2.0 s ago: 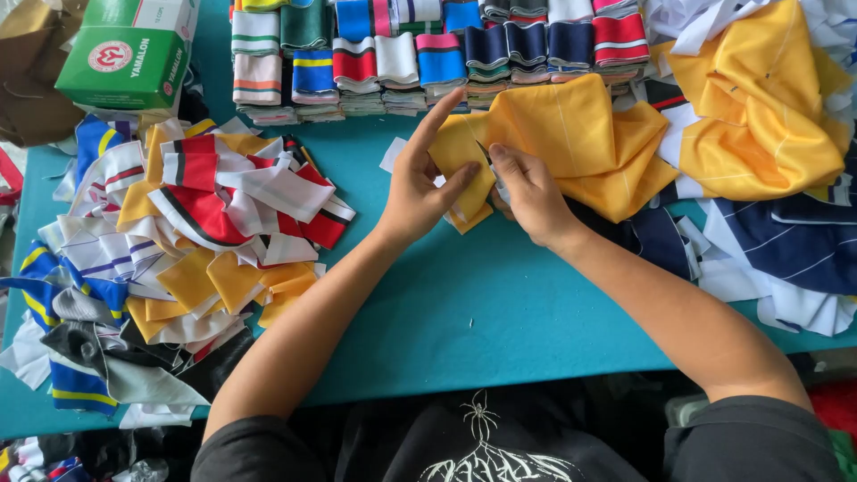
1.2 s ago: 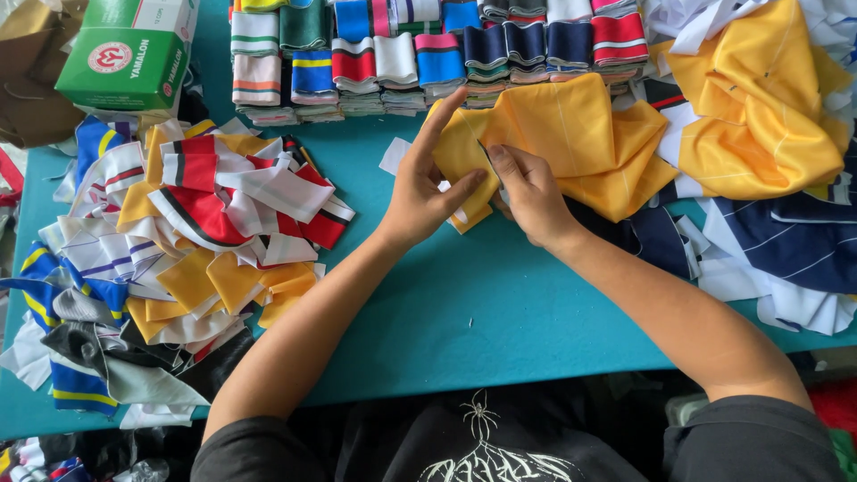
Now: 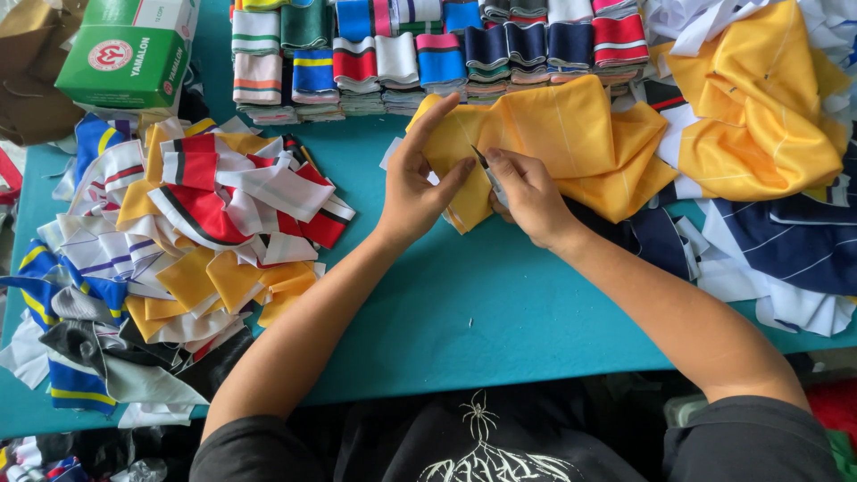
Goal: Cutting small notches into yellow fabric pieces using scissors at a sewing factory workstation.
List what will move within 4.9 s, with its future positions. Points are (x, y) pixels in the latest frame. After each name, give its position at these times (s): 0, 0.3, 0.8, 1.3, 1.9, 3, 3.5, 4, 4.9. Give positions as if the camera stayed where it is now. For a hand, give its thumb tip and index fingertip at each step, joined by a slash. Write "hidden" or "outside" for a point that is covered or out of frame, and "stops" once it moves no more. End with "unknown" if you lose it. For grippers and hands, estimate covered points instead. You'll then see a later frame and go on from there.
long yellow fabric strip: (459, 178) (462, 178) (461, 175) (460, 173) (467, 174) (471, 179) (474, 175) stops
left hand: (472, 158)/(456, 101) (480, 168)/(456, 96) (482, 168)/(458, 95) (478, 162)/(444, 88) (492, 181)/(470, 99) (477, 164)/(465, 107) (482, 169)/(465, 106) (491, 178)/(472, 112) (497, 185)/(476, 110)
right hand: (488, 149)/(498, 184) (488, 143)/(499, 189) (484, 141)/(495, 187) (493, 143)/(502, 191) (495, 143)/(503, 189) (495, 141)/(504, 187) (493, 132)/(504, 184) (496, 143)/(501, 191) (504, 143)/(505, 189)

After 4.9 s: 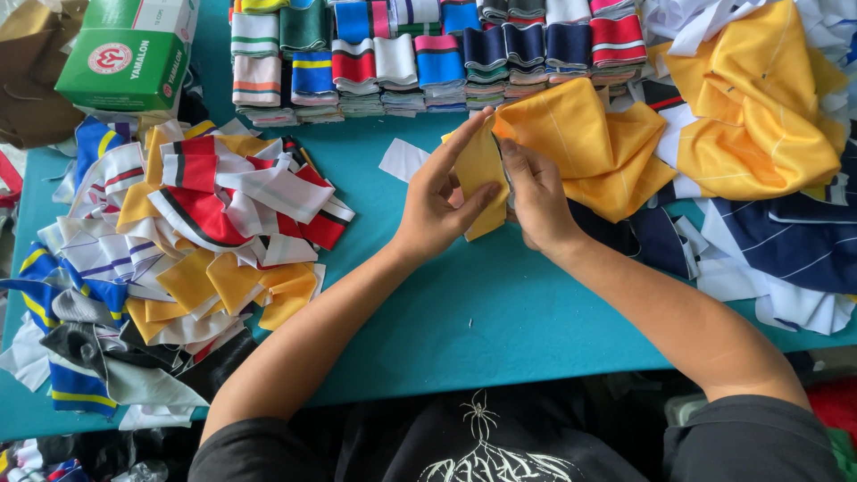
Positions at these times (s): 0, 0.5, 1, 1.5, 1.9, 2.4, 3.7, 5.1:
small thread snips with white handle: (505, 170) (507, 170) (508, 168) (493, 174) (497, 175) (496, 174) (499, 171) (626, 85)
yellow fabric piece: (584, 145) (585, 145) (585, 145) (581, 145) (583, 145) (584, 145) (586, 146) (561, 155)
long yellow fabric strip: (481, 177) (482, 177) (485, 177) (471, 192) (473, 192) (474, 193) (473, 193) (532, 139)
left hand: (498, 186)/(477, 112) (501, 185)/(481, 110) (500, 185)/(479, 111) (472, 157)/(465, 134) (477, 163)/(469, 136) (482, 166)/(471, 133) (485, 171)/(480, 129) (493, 200)/(494, 198)
right hand: (504, 145)/(506, 190) (505, 146)/(496, 186) (508, 137)/(513, 179) (496, 145)/(496, 189) (495, 142)/(498, 193) (494, 143)/(500, 193) (502, 137)/(499, 194) (594, 69)/(611, 91)

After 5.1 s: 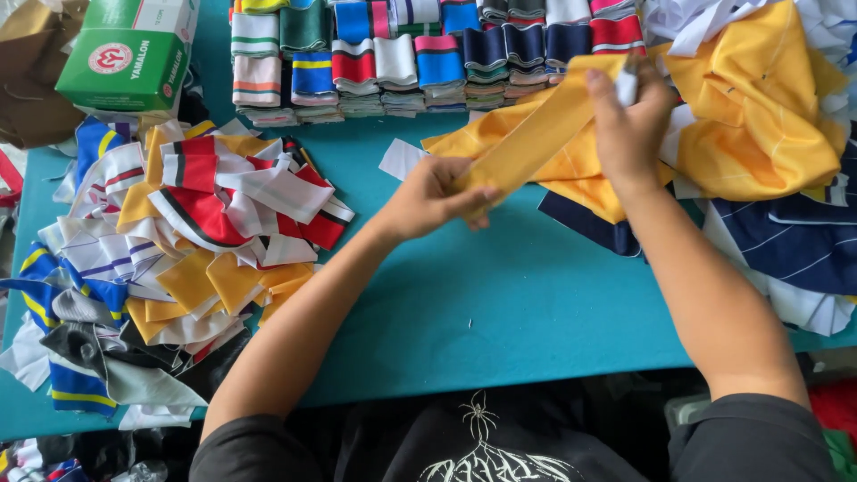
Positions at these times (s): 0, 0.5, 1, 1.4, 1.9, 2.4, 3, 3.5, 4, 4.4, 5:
small thread snips with white handle: (627, 84) (615, 88) (563, 114) (559, 115) (556, 137) (563, 128) (560, 143) (583, 127) (603, 139) (589, 140) (568, 147)
yellow fabric piece: (562, 154) (551, 146) (533, 149) (532, 148) (536, 168) (525, 159) (508, 181) (499, 168) (511, 161) (502, 135) (489, 171)
long yellow fabric strip: (533, 138) (417, 110) (347, 170) (260, 185) (242, 186) stops
left hand: (494, 199)/(495, 197) (388, 93)/(423, 61) (354, 132)/(352, 150) (236, 162)/(191, 163) (481, 192)/(473, 118) (428, 115)/(459, 126) (457, 184)/(438, 182) (433, 149)/(400, 165) (421, 148)/(443, 145) (438, 138)/(427, 150) (452, 172)/(457, 153)
right hand: (595, 68)/(612, 90) (587, 72)/(596, 88) (548, 114)/(558, 109) (545, 117)/(555, 107) (517, 149)/(528, 158) (516, 149)/(533, 131) (530, 173)/(547, 141) (551, 139)/(572, 119) (581, 162)/(568, 159) (566, 174)/(605, 159) (548, 170)/(571, 166)

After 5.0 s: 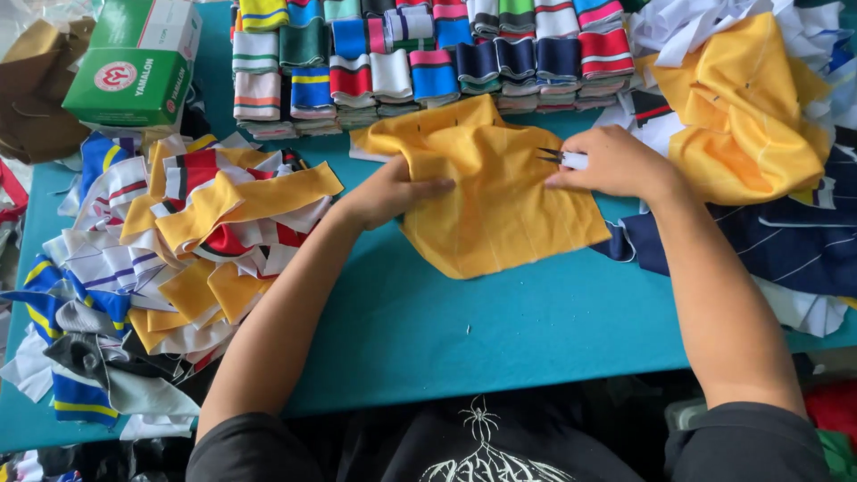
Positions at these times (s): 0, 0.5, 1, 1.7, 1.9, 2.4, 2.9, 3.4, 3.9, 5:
small thread snips with white handle: (566, 159) (586, 184) (658, 92) (601, 137) (516, 195) (585, 106) (542, 107) (500, 146) (509, 145) (509, 148)
yellow fabric piece: (489, 185) (455, 160) (455, 159) (457, 163) (456, 165) (465, 144) (453, 127) (466, 126) (468, 135) (466, 135)
navy and white fabric piece: (636, 242) (625, 231) (618, 185) (632, 197) stops
left hand: (452, 186)/(457, 167) (391, 114)/(399, 120) (408, 126)/(414, 122) (428, 163)/(433, 141) (434, 158)/(439, 152) (434, 120)/(438, 129) (418, 106)/(429, 98) (444, 129)/(435, 112) (463, 141)/(458, 134) (475, 169)/(459, 131)
right hand: (547, 182)/(570, 178) (582, 222)/(602, 209) (640, 96)/(668, 74) (565, 152)/(591, 126) (495, 215)/(512, 186) (558, 111)/(574, 87) (533, 129)/(539, 101) (488, 148)/(481, 151) (480, 157)/(496, 170) (479, 152)/(505, 175)

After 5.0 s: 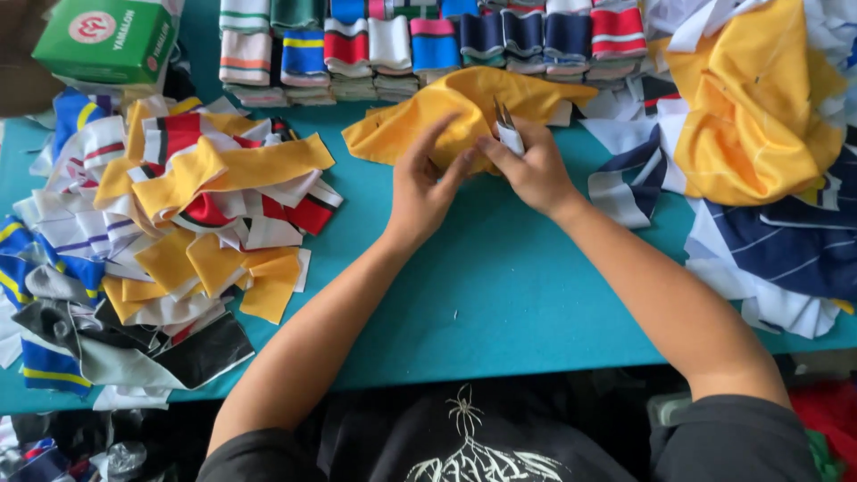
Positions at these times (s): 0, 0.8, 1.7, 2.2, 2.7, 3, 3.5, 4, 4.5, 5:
small thread snips with white handle: (506, 131) (497, 186) (502, 181) (502, 182) (500, 181) (501, 180) (504, 181) (509, 180) stops
left hand: (469, 152)/(455, 111) (473, 146)/(466, 103) (482, 157)/(466, 105) (484, 160)/(470, 108) (479, 154)/(462, 101) (486, 164)/(468, 107) (490, 168)/(471, 107) (496, 176)/(476, 110) (497, 175)/(473, 103) (505, 190)/(484, 110)
right hand: (475, 134)/(500, 160) (504, 161)/(483, 198) (506, 159)/(496, 197) (506, 159)/(496, 196) (503, 160)/(498, 199) (508, 160)/(498, 197) (510, 160)/(501, 196) (511, 157)/(500, 192) (512, 158)/(501, 195) (514, 156)/(510, 201)

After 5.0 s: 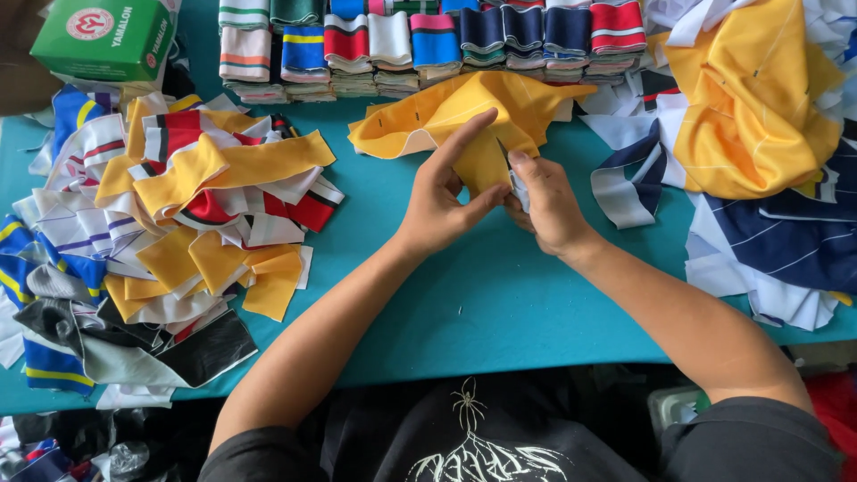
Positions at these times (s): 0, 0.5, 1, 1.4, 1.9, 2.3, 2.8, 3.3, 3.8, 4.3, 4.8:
small thread snips with white handle: (514, 177) (510, 175) (507, 172) (506, 177) (505, 173) (504, 174) (507, 175) (509, 172) (498, 167) stops
left hand: (506, 185)/(485, 105) (500, 176)/(477, 99) (475, 150)/(466, 104) (481, 157)/(462, 101) (488, 168)/(471, 107) (489, 168)/(467, 104) (497, 178)/(482, 110) (498, 176)/(481, 107) (472, 151)/(463, 98) (488, 172)/(477, 105) (489, 171)/(479, 105)

